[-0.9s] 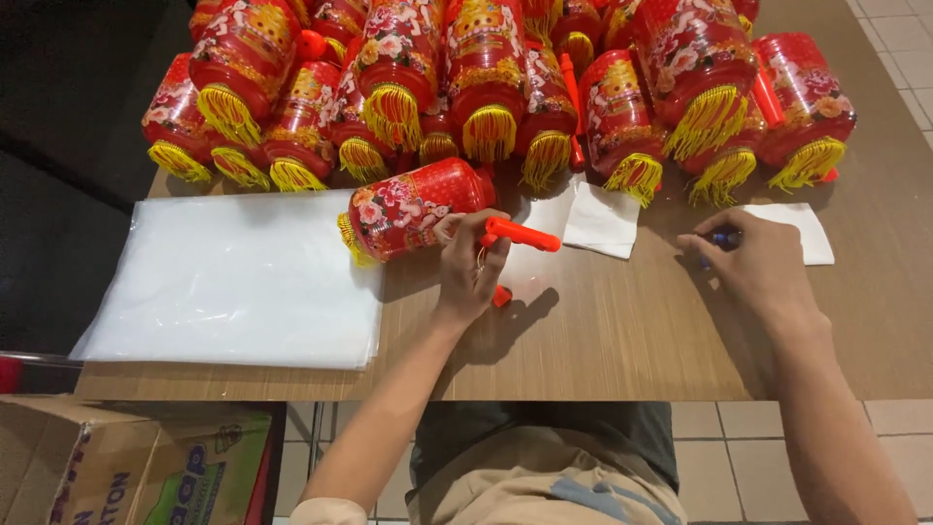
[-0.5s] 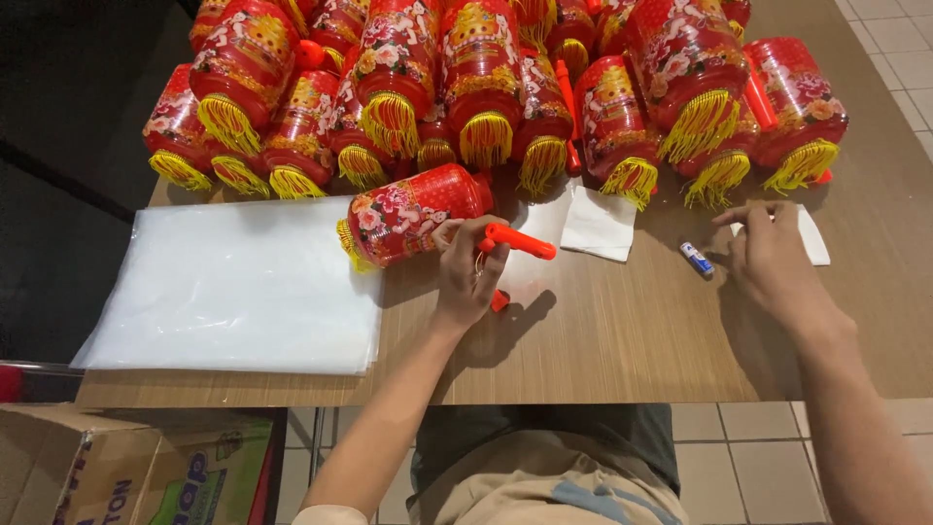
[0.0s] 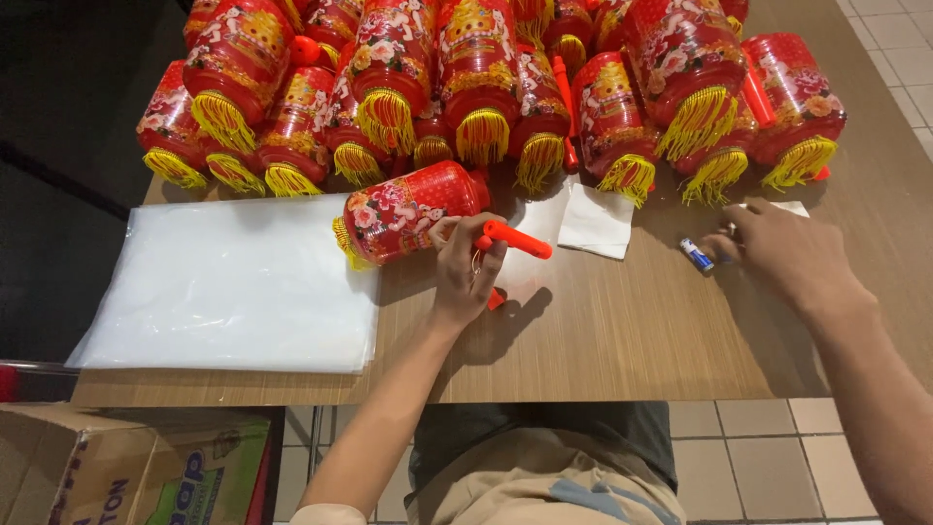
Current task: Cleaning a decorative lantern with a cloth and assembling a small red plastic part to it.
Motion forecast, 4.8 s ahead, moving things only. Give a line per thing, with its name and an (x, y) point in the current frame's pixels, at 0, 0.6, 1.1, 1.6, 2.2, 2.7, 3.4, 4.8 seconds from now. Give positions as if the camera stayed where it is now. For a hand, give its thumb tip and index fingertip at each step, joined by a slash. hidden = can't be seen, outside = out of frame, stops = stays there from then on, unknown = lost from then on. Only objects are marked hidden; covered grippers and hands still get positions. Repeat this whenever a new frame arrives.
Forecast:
red floral lantern with yellow tassel: (413, 210) (413, 210) (413, 210) (413, 210) (420, 227) stops
red plastic handle tube: (519, 241) (520, 243) (571, 228) (612, 191) (590, 253) (586, 265) stops
red plastic handle tip with wired cap: (481, 244) (491, 230) (490, 226) (507, 263) (525, 253) (532, 263) stops
blue and white AA battery: (730, 230) (708, 247) stops
left hand: (499, 242)/(501, 232) (500, 255)/(497, 244) (539, 294)/(526, 229) (515, 297)/(518, 274) (541, 265)/(544, 242) stops
right hand: (703, 237)/(728, 237) (664, 247)/(716, 222) (593, 234)/(594, 212) (617, 200)/(606, 189) (580, 262)/(579, 239) (572, 265)/(563, 265) (566, 267)/(578, 255) (574, 264)/(579, 255)

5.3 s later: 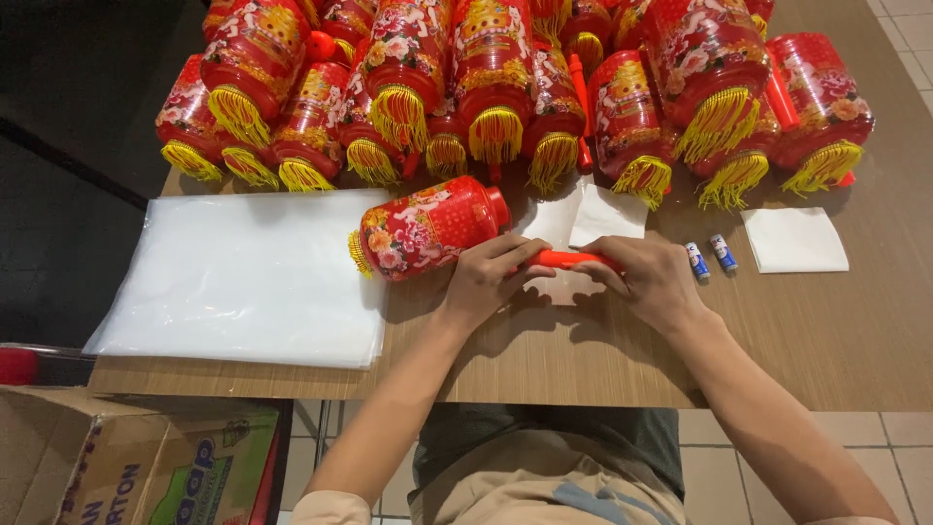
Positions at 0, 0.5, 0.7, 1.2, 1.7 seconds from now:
red plastic handle tube: (590, 262) (588, 259) (588, 263) (589, 267) (616, 242)
red plastic handle tip with wired cap: (539, 258) (537, 256) (541, 259) (546, 263) (572, 227)
left hand: (548, 267)/(549, 244) (548, 268)/(552, 243) (546, 266)/(551, 244) (544, 270)/(549, 249) (445, 275)/(436, 174)
right hand: (584, 266)/(589, 256) (577, 274)/(582, 240) (577, 273)/(586, 253) (578, 274)/(583, 269) (628, 222)/(612, 253)

